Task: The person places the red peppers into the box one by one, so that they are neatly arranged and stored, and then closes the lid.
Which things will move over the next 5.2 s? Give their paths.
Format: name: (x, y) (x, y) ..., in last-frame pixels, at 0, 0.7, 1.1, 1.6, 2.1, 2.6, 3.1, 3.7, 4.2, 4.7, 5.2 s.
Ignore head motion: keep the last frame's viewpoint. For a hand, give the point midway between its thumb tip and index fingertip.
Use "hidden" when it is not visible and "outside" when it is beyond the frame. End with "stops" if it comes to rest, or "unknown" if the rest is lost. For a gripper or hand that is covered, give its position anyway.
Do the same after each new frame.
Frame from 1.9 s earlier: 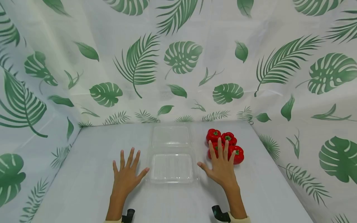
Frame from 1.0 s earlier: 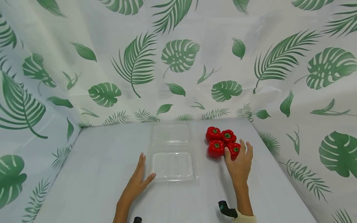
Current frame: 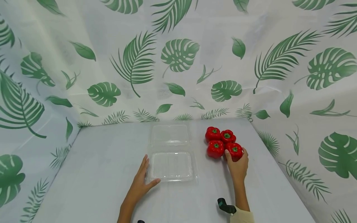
red bell pepper: (234, 151) (236, 153) (237, 155) (238, 155) (245, 153) (204, 138) (174, 145) (162, 155) stops
right hand: (241, 149) (244, 152) (245, 155) (247, 156) (255, 153) (214, 135) (182, 143) (168, 154) stops

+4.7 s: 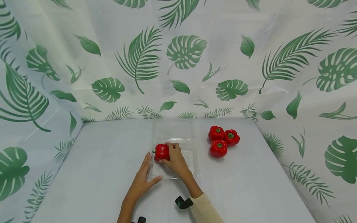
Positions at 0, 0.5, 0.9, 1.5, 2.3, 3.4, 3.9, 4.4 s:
right hand: (169, 152) (172, 152) (170, 152) (169, 152) (174, 151) (220, 136) (227, 145) (224, 147)

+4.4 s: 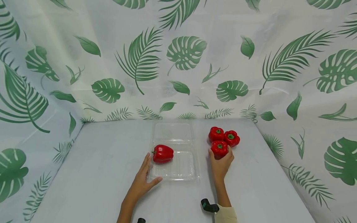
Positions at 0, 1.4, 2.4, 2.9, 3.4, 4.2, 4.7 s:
red bell pepper: (219, 149) (219, 147) (201, 146) (194, 145) (189, 147) (185, 151) (184, 151)
right hand: (224, 148) (224, 148) (208, 145) (201, 145) (195, 146) (190, 150) (189, 150)

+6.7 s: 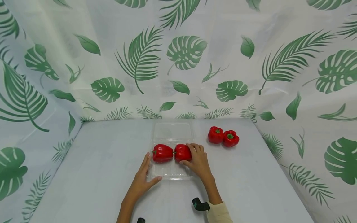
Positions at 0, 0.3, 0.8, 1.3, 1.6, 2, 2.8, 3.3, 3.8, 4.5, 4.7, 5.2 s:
red bell pepper: (231, 138) (231, 138) (231, 138) (231, 138) (231, 138) (231, 138) (231, 138) (231, 138) (231, 138) (236, 141) (236, 143) (234, 148)
right hand: (190, 153) (190, 153) (189, 153) (191, 150) (201, 146) (219, 141) (241, 140) (239, 139) (239, 138) (246, 142) (247, 143) (246, 146)

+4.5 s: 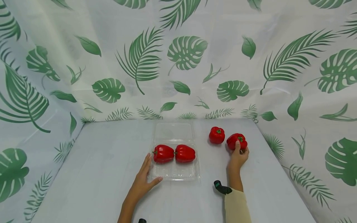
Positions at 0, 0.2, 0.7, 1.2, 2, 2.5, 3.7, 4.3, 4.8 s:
red bell pepper: (237, 142) (237, 144) (235, 148) (226, 152) (210, 150) (202, 150) (170, 164) (165, 166) (164, 166)
right hand: (247, 142) (248, 143) (247, 146) (237, 147) (219, 147) (210, 149) (176, 163) (171, 166) (171, 166)

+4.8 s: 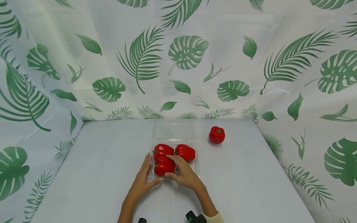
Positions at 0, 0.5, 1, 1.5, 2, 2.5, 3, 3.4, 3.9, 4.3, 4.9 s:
right hand: (171, 165) (170, 165) (171, 165) (169, 165) (169, 165) (169, 165) (170, 166) (170, 167) (177, 163) (192, 150) (223, 136)

